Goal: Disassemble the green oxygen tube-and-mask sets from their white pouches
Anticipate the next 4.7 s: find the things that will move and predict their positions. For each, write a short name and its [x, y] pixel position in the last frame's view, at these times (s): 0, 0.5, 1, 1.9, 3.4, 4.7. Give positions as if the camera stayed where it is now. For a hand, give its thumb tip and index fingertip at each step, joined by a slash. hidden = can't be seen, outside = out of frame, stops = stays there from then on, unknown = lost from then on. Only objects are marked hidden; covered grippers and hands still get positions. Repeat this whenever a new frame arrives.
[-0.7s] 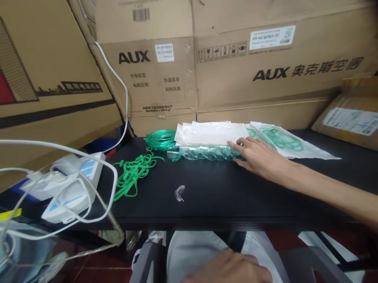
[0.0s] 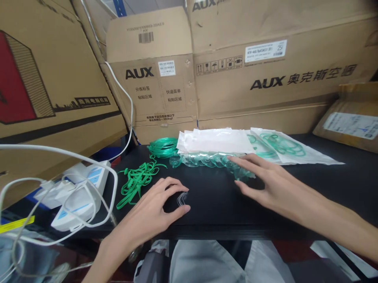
clear green oxygen mask: [241, 170] [228, 196] [229, 191] [236, 182] [239, 164] [239, 159]
small metal nose clip: hidden hidden [202, 200] [222, 183] [223, 158] [226, 145]
left hand: [186, 206]/[188, 192] [192, 204]/[193, 191] [198, 197]/[201, 200] [220, 180]/[222, 186] [222, 167]/[228, 150] [225, 150]/[223, 161]
right hand: [238, 180]/[228, 157] [233, 207]/[218, 182] [234, 197]/[222, 177] [236, 185]/[224, 171] [240, 171]/[231, 147] [248, 154]/[236, 141]

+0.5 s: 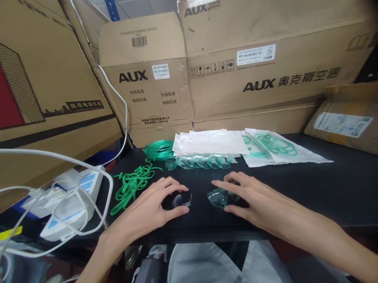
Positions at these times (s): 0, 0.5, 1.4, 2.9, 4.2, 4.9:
clear green oxygen mask: [223, 197] [224, 192] [230, 183] [231, 166] [230, 161] [229, 165]
small metal nose clip: hidden [197, 203] [216, 185] [215, 161] [218, 148] [223, 155]
left hand: [187, 207]/[188, 194] [193, 200]/[197, 203] [214, 182]/[216, 188] [215, 170]/[219, 152] [216, 153]/[216, 163] [222, 159]/[225, 153]
right hand: [228, 208]/[213, 184] [228, 198]/[216, 179] [230, 186]/[219, 173] [231, 173]/[222, 149] [238, 156]/[228, 143] [231, 167]/[227, 156]

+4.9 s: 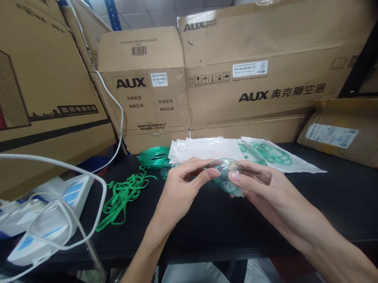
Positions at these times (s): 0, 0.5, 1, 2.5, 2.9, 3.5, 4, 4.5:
clear green oxygen mask: [228, 177] [230, 177] [228, 180] [221, 182] [222, 185] [224, 181] [221, 205] [221, 205]
small metal nose clip: [221, 166] [222, 170] [226, 172] [214, 172] [219, 177] [213, 180] [213, 204] [213, 204]
left hand: [221, 171]/[223, 163] [221, 172]/[222, 168] [223, 177]/[221, 179] [216, 171]/[222, 182] [224, 182]/[222, 182] [223, 188]/[218, 186] [150, 180]/[148, 175] [141, 160]/[141, 160]
right hand: [230, 179]/[225, 168] [229, 178]/[227, 168] [231, 179]/[229, 179] [229, 168]/[223, 178] [225, 173]/[221, 179] [217, 187]/[218, 169] [223, 208]/[216, 196] [223, 208]/[215, 196]

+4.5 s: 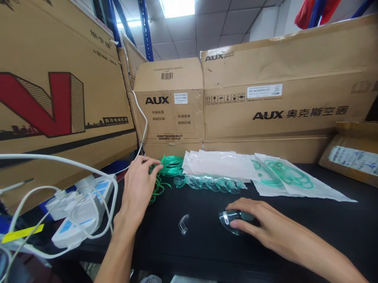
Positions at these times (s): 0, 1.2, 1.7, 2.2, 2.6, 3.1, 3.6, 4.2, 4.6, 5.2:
clear green oxygen mask: [234, 220] [255, 215] [255, 215] [255, 215] [255, 215] [254, 214] [254, 213] [248, 203] [244, 200] [241, 199]
small metal nose clip: [226, 218] [243, 210] [243, 210] [243, 210] [243, 210] [243, 210] [243, 210] hidden hidden hidden
green elastic strap: [155, 169] [208, 179] [227, 169] [242, 184] [259, 199] [233, 215] [226, 201] [233, 212] [237, 215] [239, 218]
left hand: [162, 167]/[161, 167] [204, 185]/[209, 186] [162, 178]/[167, 177] [168, 184]/[169, 183] [172, 198]/[174, 196] [226, 212]/[229, 205] [207, 205]/[216, 206] [226, 203]/[228, 208] [232, 205]/[233, 208] [236, 203]/[239, 202]
right hand: [236, 223]/[228, 210] [248, 192]/[246, 194] [295, 163]/[296, 166] unknown

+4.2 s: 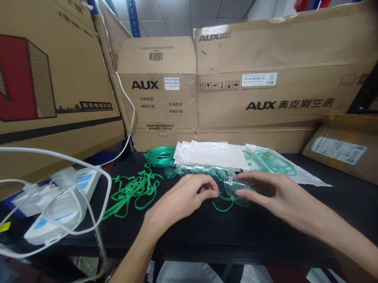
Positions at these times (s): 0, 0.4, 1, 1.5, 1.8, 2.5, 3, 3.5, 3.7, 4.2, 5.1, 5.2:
clear green oxygen mask: [238, 191] [234, 188] [231, 187] [229, 186] [230, 187] [225, 186] [217, 182] [209, 179] [211, 180] [222, 183] [227, 181] [231, 180]
green elastic strap: [223, 200] [227, 202] [228, 205] [229, 204] [230, 205] [232, 203] [232, 187] [225, 174] [226, 175] [223, 190] stops
left hand: [217, 192]/[218, 196] [222, 193]/[223, 196] [226, 191]/[229, 190] [229, 187]/[230, 187] [228, 181]/[230, 192] [238, 189]/[234, 180] [225, 184]/[225, 177] [217, 180]/[217, 173] [217, 181]/[219, 175] [224, 172]/[223, 178] [224, 179]/[222, 172] [225, 178]/[230, 178]
right hand: [237, 193]/[232, 181] [233, 188]/[232, 179] [230, 189]/[229, 180] [230, 187]/[229, 189] [232, 185]/[231, 191] [236, 178]/[235, 184] [248, 168]/[248, 174] [267, 157]/[265, 162] [260, 159]/[260, 164] [229, 177]/[230, 163] [227, 183]/[222, 170] [231, 178]/[226, 166]

